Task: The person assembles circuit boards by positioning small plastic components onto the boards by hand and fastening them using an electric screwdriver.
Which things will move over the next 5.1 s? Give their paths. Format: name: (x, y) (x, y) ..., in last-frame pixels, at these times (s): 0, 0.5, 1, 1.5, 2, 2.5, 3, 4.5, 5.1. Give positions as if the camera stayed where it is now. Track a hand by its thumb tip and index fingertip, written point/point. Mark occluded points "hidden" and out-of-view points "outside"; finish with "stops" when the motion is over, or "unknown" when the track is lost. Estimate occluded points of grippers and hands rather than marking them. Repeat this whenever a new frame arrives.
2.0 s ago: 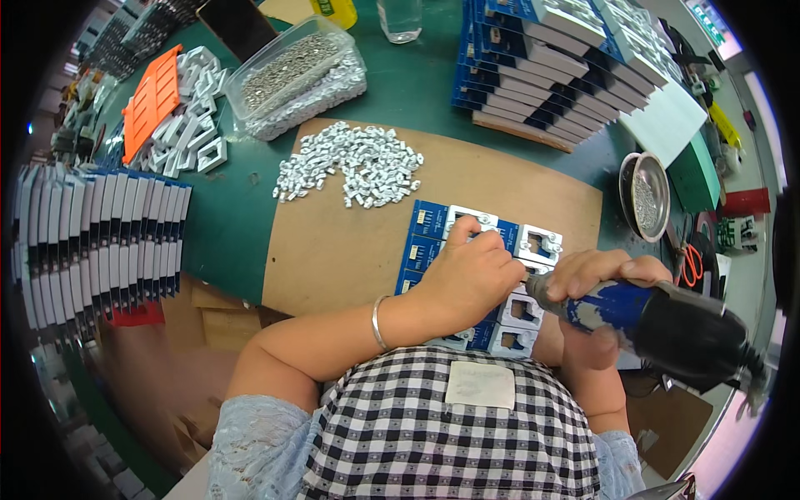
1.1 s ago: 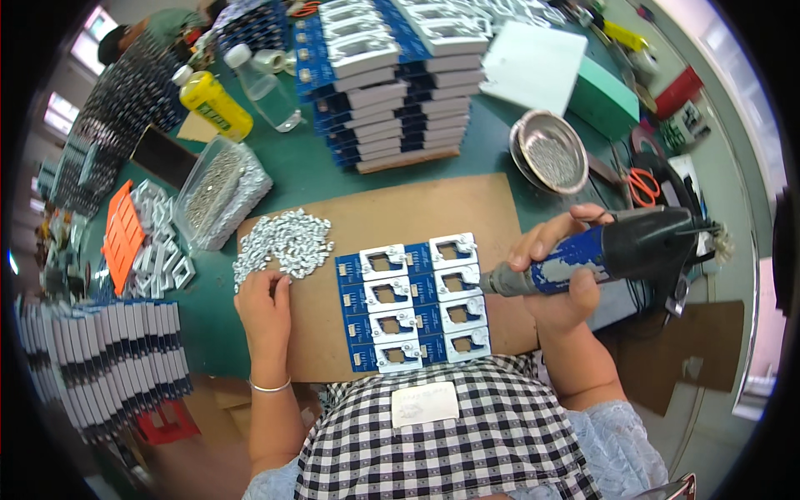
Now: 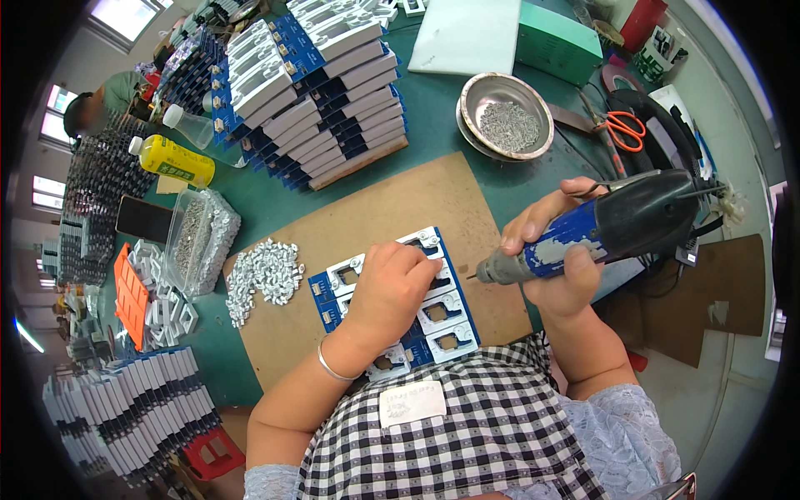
blue and black electric screwdriver: (592, 230) (560, 250) (546, 238) (541, 236) (508, 254) (523, 195) (562, 228) (593, 230) (540, 254)
left hand: (425, 277)/(435, 267) (437, 281)/(444, 270) (435, 276)/(431, 270) (434, 276)/(430, 270) (443, 271)/(436, 266) (435, 272)/(427, 263) (280, 296)/(274, 294) (441, 284)/(447, 274) (442, 280)/(438, 272)
right hand: (572, 252)/(564, 175) (506, 296)/(511, 186) (503, 279)/(504, 166) (474, 285)/(492, 169) (456, 293)/(462, 201) (519, 217)/(492, 137) (567, 250)/(541, 154) (557, 260)/(552, 171) (463, 308)/(485, 209)

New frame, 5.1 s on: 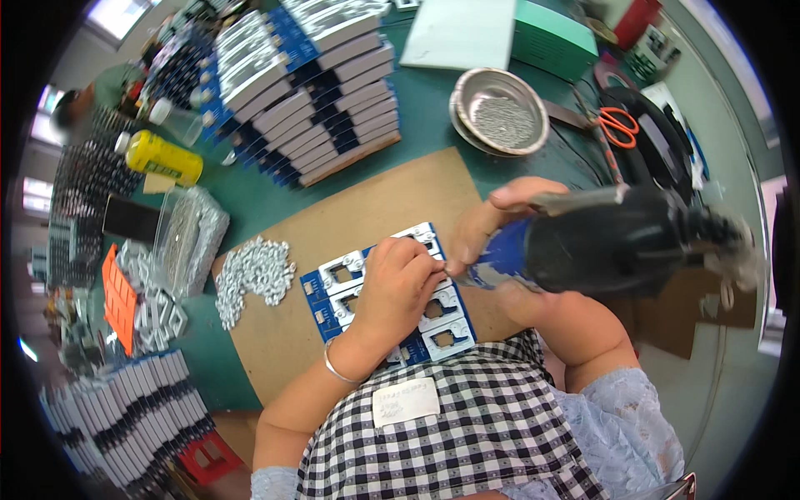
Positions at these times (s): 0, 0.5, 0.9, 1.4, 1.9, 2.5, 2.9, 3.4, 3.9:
blue and black electric screwdriver: (550, 251) (536, 265) (571, 266) (536, 245) (511, 254) (557, 220) (561, 218) (556, 239) (568, 260)
left hand: (440, 275)/(437, 268) (453, 276)/(450, 272) (448, 281)/(444, 271) (448, 277)/(443, 270) (450, 275)/(445, 269) (317, 227)/(313, 225) (278, 233)/(275, 231) (307, 233)/(307, 230) (298, 267)/(296, 261)
right hand: (471, 306)/(494, 203) (488, 302)/(496, 218) (496, 304)/(522, 204) (462, 312)/(484, 205) (476, 313)/(467, 207) (558, 245)/(535, 150) (560, 243)/(543, 151) (547, 265)/(540, 162) (520, 285)/(536, 174)

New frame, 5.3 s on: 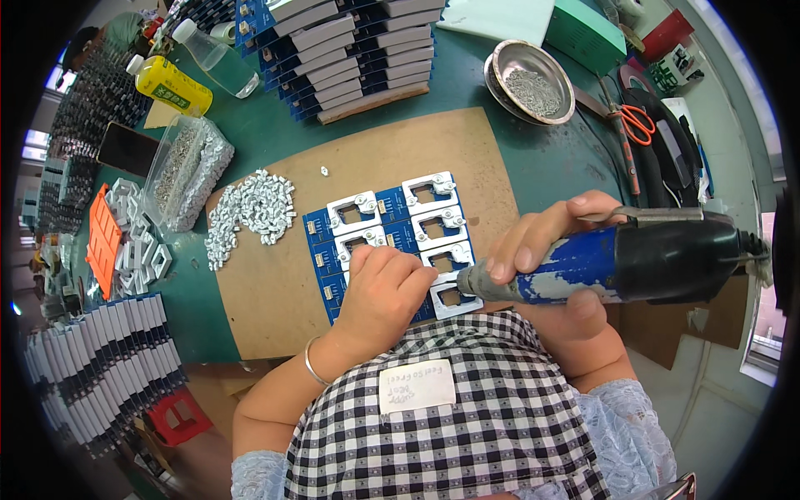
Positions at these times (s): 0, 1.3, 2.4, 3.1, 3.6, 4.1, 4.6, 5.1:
blue and black electric screwdriver: (612, 264) (540, 232) (603, 239) (585, 208) (577, 204) (580, 213) (611, 211) (644, 247)
left hand: (422, 282)/(431, 275) (435, 277)/(440, 259) (175, 170)/(171, 173) (317, 185)/(321, 172) (327, 185)/(325, 175) (332, 186)/(330, 179) (313, 177)/(316, 170) (434, 263)/(445, 256)
right hand: (579, 308)/(572, 184) (504, 291)/(505, 175) (580, 283)/(565, 181) (575, 243)/(552, 168) (567, 241)/(546, 169) (564, 248)/(547, 175) (593, 242)/(573, 160) (639, 275)/(615, 193)

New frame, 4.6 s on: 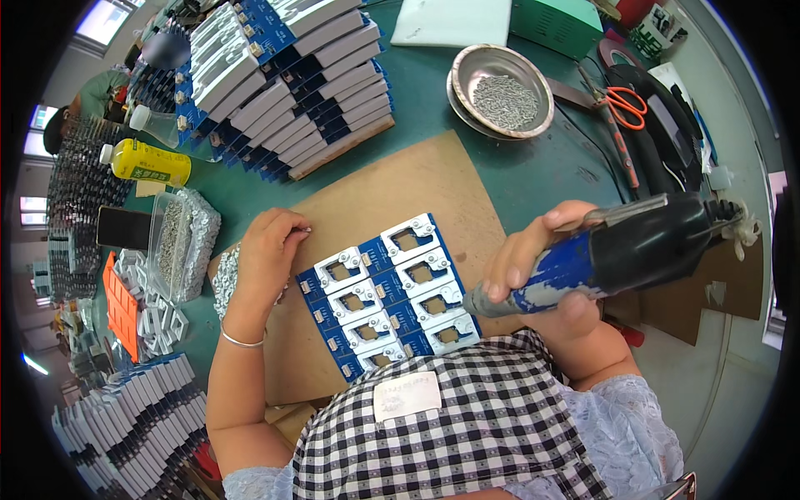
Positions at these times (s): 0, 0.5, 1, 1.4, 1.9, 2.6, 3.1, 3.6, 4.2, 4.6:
blue and black electric screwdriver: (592, 260) (634, 289) (623, 319) (581, 325) (570, 332) (549, 285) (572, 310) (542, 316) (550, 317) (528, 339)
left hand: (301, 234)/(302, 228) (429, 303)/(437, 299) (443, 296)/(449, 289) (443, 296)/(455, 269) (446, 296)/(461, 270) (453, 293)/(466, 268) (449, 293)/(464, 262) stops
right hand: (568, 305)/(549, 199) (625, 325)/(602, 226) (554, 357)/(580, 247) (495, 361)/(526, 241) (479, 376)/(514, 254) (490, 330)/(524, 206) (491, 347)/(523, 220) (456, 355)/(490, 230) (459, 352)/(495, 229) (443, 372)/(479, 260)

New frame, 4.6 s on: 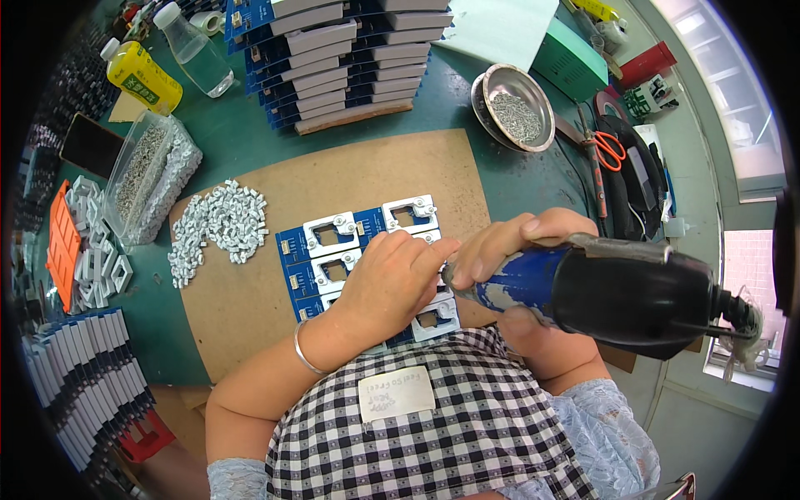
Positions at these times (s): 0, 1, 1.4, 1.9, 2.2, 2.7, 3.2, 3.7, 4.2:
blue and black electric screwdriver: (569, 287) (537, 268) (579, 297) (588, 295) (585, 293) (585, 286) (591, 286) (593, 283) (592, 292)
left hand: (431, 279)/(454, 245) (429, 274)/(448, 243) outside/(272, 456) outside outside outside/(203, 470) (252, 189)/(253, 187) (255, 171)/(254, 166) outside
right hand: (481, 325)/(526, 220) (453, 301)/(485, 213) (499, 312)/(545, 234) (551, 325)/(570, 221) (545, 324)/(567, 217) (554, 313)/(569, 211) (566, 320)/(576, 220) (577, 324)/(582, 219) (566, 333)/(576, 229)

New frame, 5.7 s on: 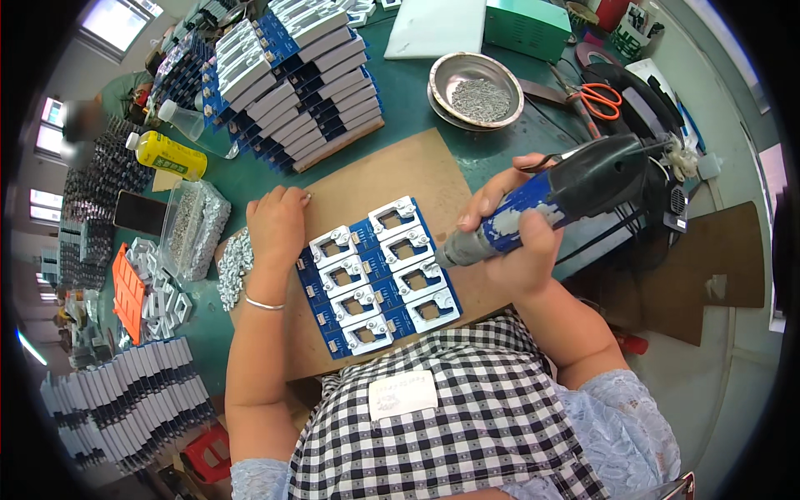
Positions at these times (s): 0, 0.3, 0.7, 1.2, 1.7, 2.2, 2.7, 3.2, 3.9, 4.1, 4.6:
blue and black electric screwdriver: (550, 199) (602, 215) (590, 229) (584, 230) (570, 248) (507, 268) (490, 229) (573, 235) (576, 280) (577, 292) (532, 360)
small white plastic component: (306, 197) (423, 266) hidden hidden hidden hidden hidden hidden hidden hidden hidden
left hand: (306, 201)/(305, 202) (414, 273)/(418, 266) (422, 283)/(422, 277) (422, 280)/(424, 276) (428, 279)/(426, 271) (437, 278)/(432, 269) (445, 275)/(440, 266) (277, 215)/(271, 209) (406, 327)/(410, 322) (409, 326)/(412, 321) (418, 334)/(424, 325)
right hand: (525, 222)/(520, 156) (589, 226)/(581, 165) (567, 244)/(564, 178) (551, 253)/(553, 172) (516, 284)/(527, 179) (428, 301)/(431, 231) (451, 277)/(450, 184) (571, 273)/(547, 168) (569, 318)/(547, 216) (563, 327)/(542, 223) (516, 422)/(518, 291)

